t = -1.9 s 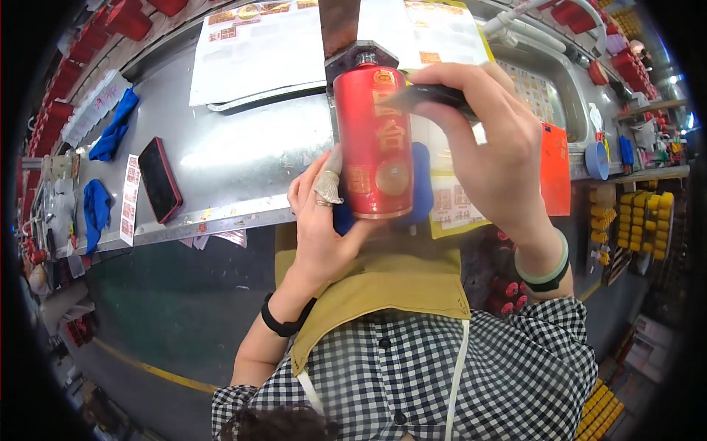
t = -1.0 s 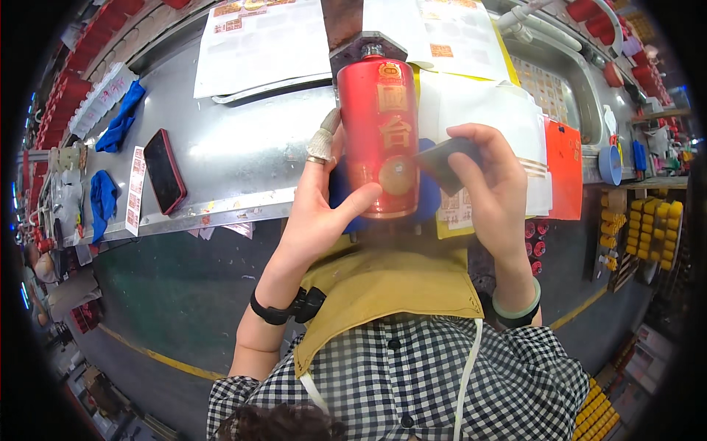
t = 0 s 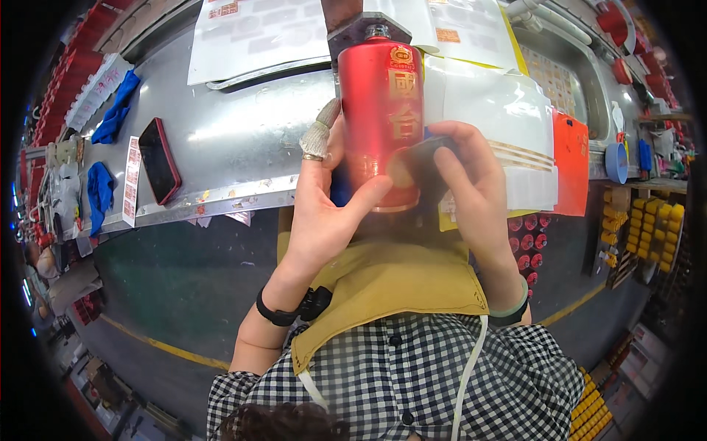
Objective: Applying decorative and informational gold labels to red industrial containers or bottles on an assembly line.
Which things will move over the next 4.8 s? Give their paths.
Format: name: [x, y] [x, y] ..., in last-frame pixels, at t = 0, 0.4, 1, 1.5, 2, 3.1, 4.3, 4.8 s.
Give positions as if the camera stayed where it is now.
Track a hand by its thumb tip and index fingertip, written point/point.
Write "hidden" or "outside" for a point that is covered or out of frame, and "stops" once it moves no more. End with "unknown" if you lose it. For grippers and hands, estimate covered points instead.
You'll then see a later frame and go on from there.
dark flat scraper: [424, 164] [428, 160] [426, 156] [398, 196] [463, 138] [432, 164] [438, 162] [453, 167]
left hand: [389, 179]/[337, 102] [384, 188]/[332, 102] [384, 194]/[326, 104] [388, 196]/[342, 122] [372, 192]/[353, 146] [373, 191]/[378, 169] [371, 190]/[382, 173] [388, 197]/[407, 176]
right hand: [438, 151]/[430, 129] [437, 144]/[427, 126] [436, 144]/[426, 120] [417, 204]/[396, 179] [468, 142]/[465, 114] [402, 181]/[416, 153] [404, 182]/[414, 153] [442, 161]/[434, 125]

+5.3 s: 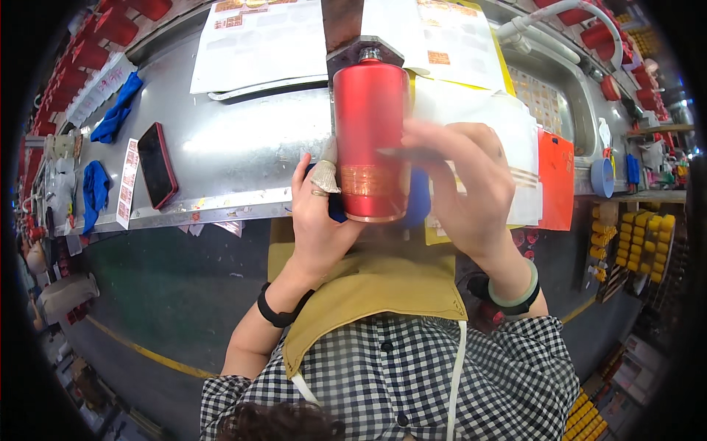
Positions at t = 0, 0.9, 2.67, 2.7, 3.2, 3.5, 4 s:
dark flat scraper: [407, 153] [431, 188] [461, 203] [465, 198] [466, 190] [452, 175] [372, 191]
left hand: [370, 207]/[344, 151] [379, 215]/[333, 128] [377, 213]/[384, 188] [380, 216]/[395, 205] [352, 216]/[354, 206] [357, 218]/[336, 183] [384, 207]/[337, 141]
right hand: [423, 156]/[410, 122] [444, 194]/[441, 177] [458, 209]/[462, 199] [468, 199]/[478, 186] [470, 194]/[484, 178] [448, 184]/[459, 168] [389, 213]/[378, 207]

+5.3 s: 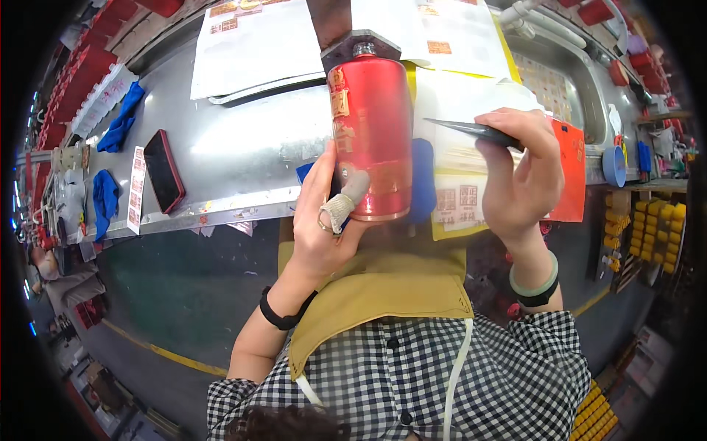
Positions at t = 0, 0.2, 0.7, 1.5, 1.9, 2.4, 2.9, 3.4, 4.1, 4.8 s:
dark flat scraper: [475, 131] [462, 129] [436, 141] [377, 204] [385, 207] [415, 148] [385, 201] [402, 141] [404, 128] [377, 125]
left hand: [370, 206]/[364, 167] [368, 203]/[367, 174] [379, 206]/[360, 178] [378, 210]/[336, 150] [372, 203]/[336, 145] [383, 205]/[331, 140] [386, 205]/[333, 138] [387, 202]/[335, 142] [388, 203]/[327, 134] [365, 206]/[326, 137]
right hand: [472, 133]/[484, 118] [456, 135]/[467, 116] [440, 153]/[442, 136] [401, 219]/[388, 210] [412, 225]/[391, 215] [415, 169]/[412, 146] [410, 195]/[398, 191] [410, 166]/[405, 149] [424, 157]/[409, 142] [397, 134]/[388, 119]

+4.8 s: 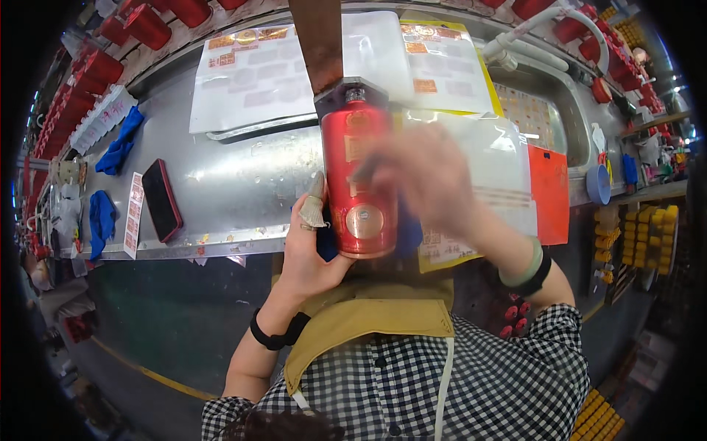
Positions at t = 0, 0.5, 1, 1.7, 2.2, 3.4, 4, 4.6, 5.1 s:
dark flat scraper: [366, 171] [435, 182] [427, 223] [433, 219] [431, 228] [415, 233] [415, 252] [409, 255] [405, 255]
left hand: [355, 242]/[319, 179] [367, 246]/[325, 177] [345, 232]/[327, 174] [362, 250]/[370, 241] [358, 241]/[323, 199] [351, 239]/[326, 200] [372, 234]/[322, 162] [379, 234]/[321, 164] [382, 238]/[325, 165]
right hand: [384, 179]/[375, 166] [429, 190]/[439, 170] [433, 214]/[439, 190] [441, 213]/[447, 186] [432, 215]/[434, 193] [385, 244]/[398, 217] [412, 244]/[418, 229] [407, 247]/[413, 230] [402, 248]/[406, 230]

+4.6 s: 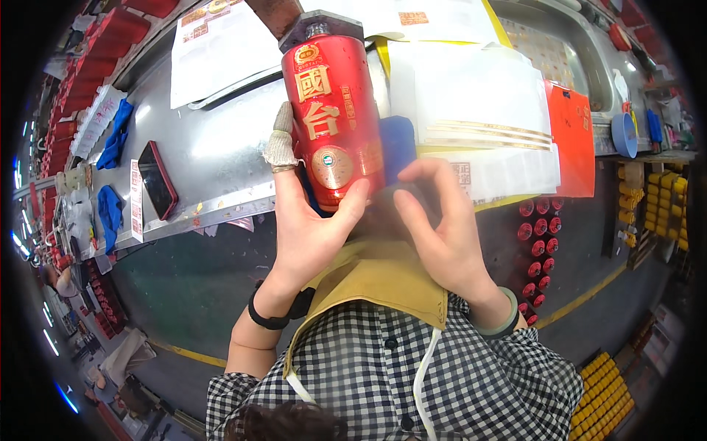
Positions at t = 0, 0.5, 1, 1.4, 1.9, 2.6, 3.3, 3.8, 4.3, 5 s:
dark flat scraper: [404, 205] [400, 205] [424, 186] [426, 179] [389, 178] [441, 166] [367, 224] [366, 197] hidden hidden
left hand: [365, 181]/[293, 110] [370, 186]/[297, 111] [380, 205]/[292, 113] [355, 208]/[348, 203] [350, 202]/[316, 175] [347, 196]/[349, 196] [333, 202]/[315, 183] [346, 194]/[305, 152] [354, 193]/[309, 143] [370, 190]/[302, 137]
right hand: [400, 196]/[407, 176] [395, 197]/[400, 175] [428, 177]/[431, 159] [435, 165]/[432, 147] [409, 206]/[392, 198] [445, 169]/[448, 152] [402, 237]/[381, 225] [389, 229]/[364, 212] [370, 200]/[343, 188] [360, 183]/[329, 158]

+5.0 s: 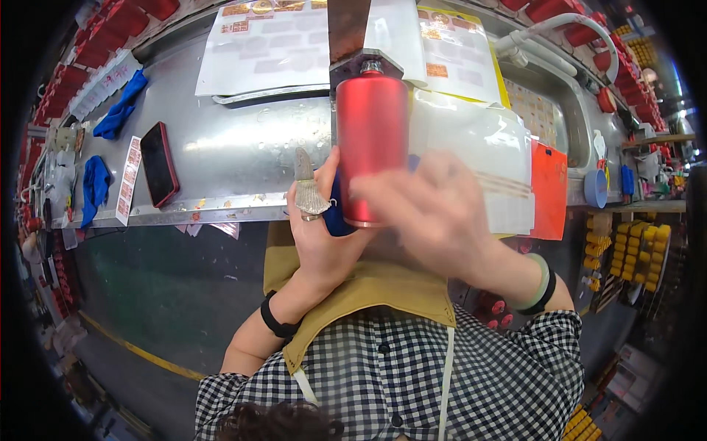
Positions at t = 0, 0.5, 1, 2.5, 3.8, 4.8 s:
dark flat scraper: hidden hidden [366, 121] [459, 183] [377, 157] [365, 248]
left hand: [382, 214]/[338, 156] [378, 215]/[332, 145] [363, 212]/[329, 147] [359, 219]/[366, 212] [372, 215]/[331, 156] [378, 214]/[328, 145]
right hand: [392, 205]/[375, 180] [373, 197]/[364, 185] [382, 136]/[376, 121] [450, 186]/[459, 171] [393, 187]/[387, 173] [392, 259]/[373, 255]

